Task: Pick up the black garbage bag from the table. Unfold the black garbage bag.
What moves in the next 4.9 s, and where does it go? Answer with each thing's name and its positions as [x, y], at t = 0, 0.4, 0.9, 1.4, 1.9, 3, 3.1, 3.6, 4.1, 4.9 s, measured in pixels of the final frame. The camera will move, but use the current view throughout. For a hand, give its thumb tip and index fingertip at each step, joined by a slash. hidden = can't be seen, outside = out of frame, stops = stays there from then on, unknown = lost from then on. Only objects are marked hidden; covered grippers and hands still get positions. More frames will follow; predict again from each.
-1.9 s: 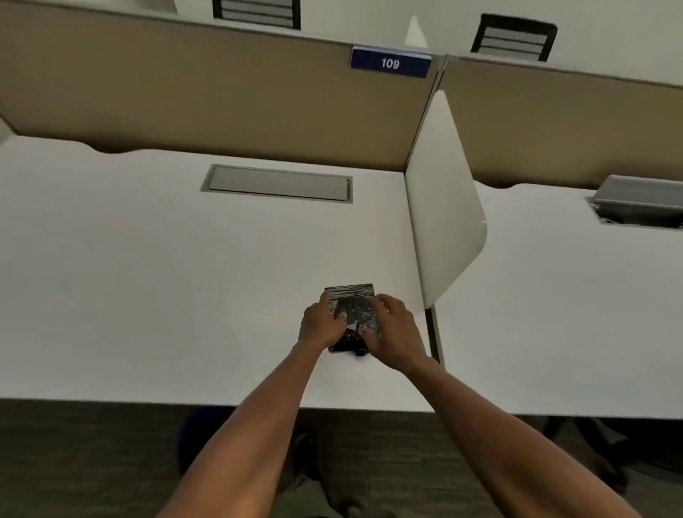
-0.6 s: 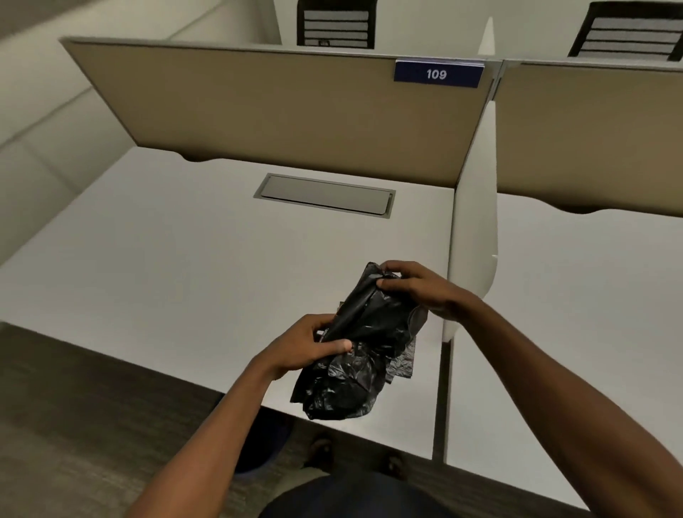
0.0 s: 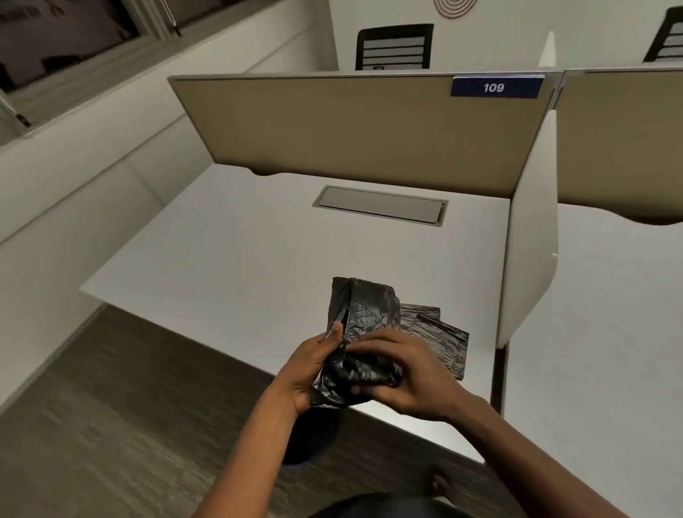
black garbage bag: [359, 340] [269, 390] [209, 479] outside outside outside outside outside outside [150, 489]
left hand: [344, 324]/[359, 343] [230, 421]/[254, 410] [140, 492]/[154, 488] [182, 513]/[212, 511] outside outside outside outside/[69, 508] outside [100, 446]/[94, 432]
right hand: [353, 385]/[347, 345] [348, 307]/[340, 307] [317, 405]/[342, 407] outside [241, 517]/outside outside outside [170, 517]/[160, 514] outside [238, 456]/[225, 460]

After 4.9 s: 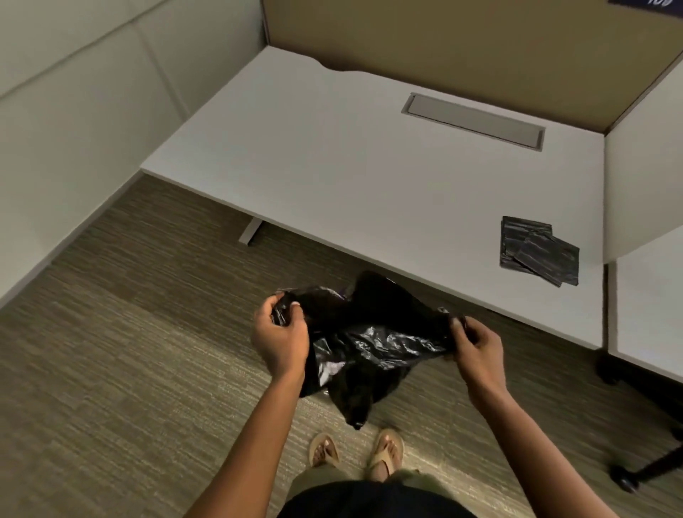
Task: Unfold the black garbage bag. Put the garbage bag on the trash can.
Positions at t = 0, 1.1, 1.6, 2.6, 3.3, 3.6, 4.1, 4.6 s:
black garbage bag: [363, 342] [350, 323] [353, 335] [354, 305] [358, 309] [358, 314] [359, 317] [360, 326]
left hand: [296, 304]/[282, 292] [309, 331]/[296, 323] [315, 312]/[307, 314] [322, 306]/[318, 297] [325, 305]/[327, 311] [318, 313]/[321, 314] [338, 343]/[332, 342] [336, 359]/[335, 356]
right hand: [451, 318]/[439, 320] [394, 344]/[386, 342] [401, 322]/[398, 325] [391, 300]/[381, 300] [393, 301]/[393, 309] [399, 309]/[397, 319] [390, 332]/[396, 326] [383, 363]/[390, 348]

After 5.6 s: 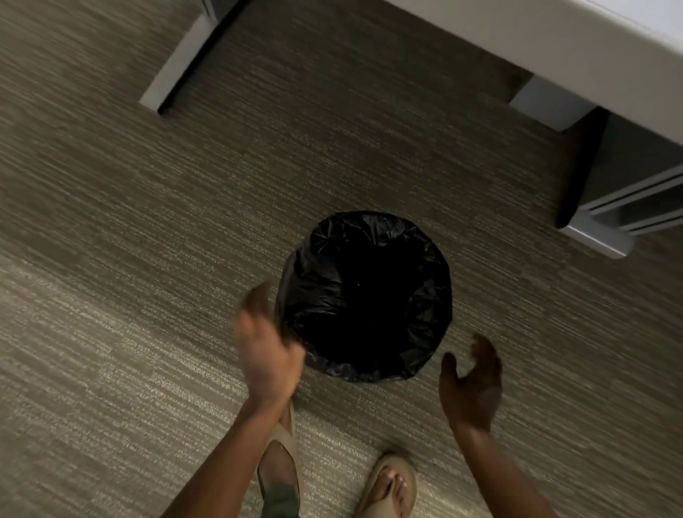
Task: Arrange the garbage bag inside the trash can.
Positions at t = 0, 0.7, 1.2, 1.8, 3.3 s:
black garbage bag: [366, 296] [365, 294] [366, 291] [367, 292] [187, 178]
round blue trash can: [366, 296] [366, 296] [366, 296] [366, 296] [178, 175]
left hand: [284, 332]/[267, 283] [355, 325]/[369, 289] [357, 307]/[366, 277] [370, 296]/[374, 277] [137, 230]/[133, 217]
right hand: [448, 353]/[468, 333] [382, 328]/[391, 299] [367, 344]/[381, 331] [385, 352]/[389, 320] [248, 207]/[251, 199]

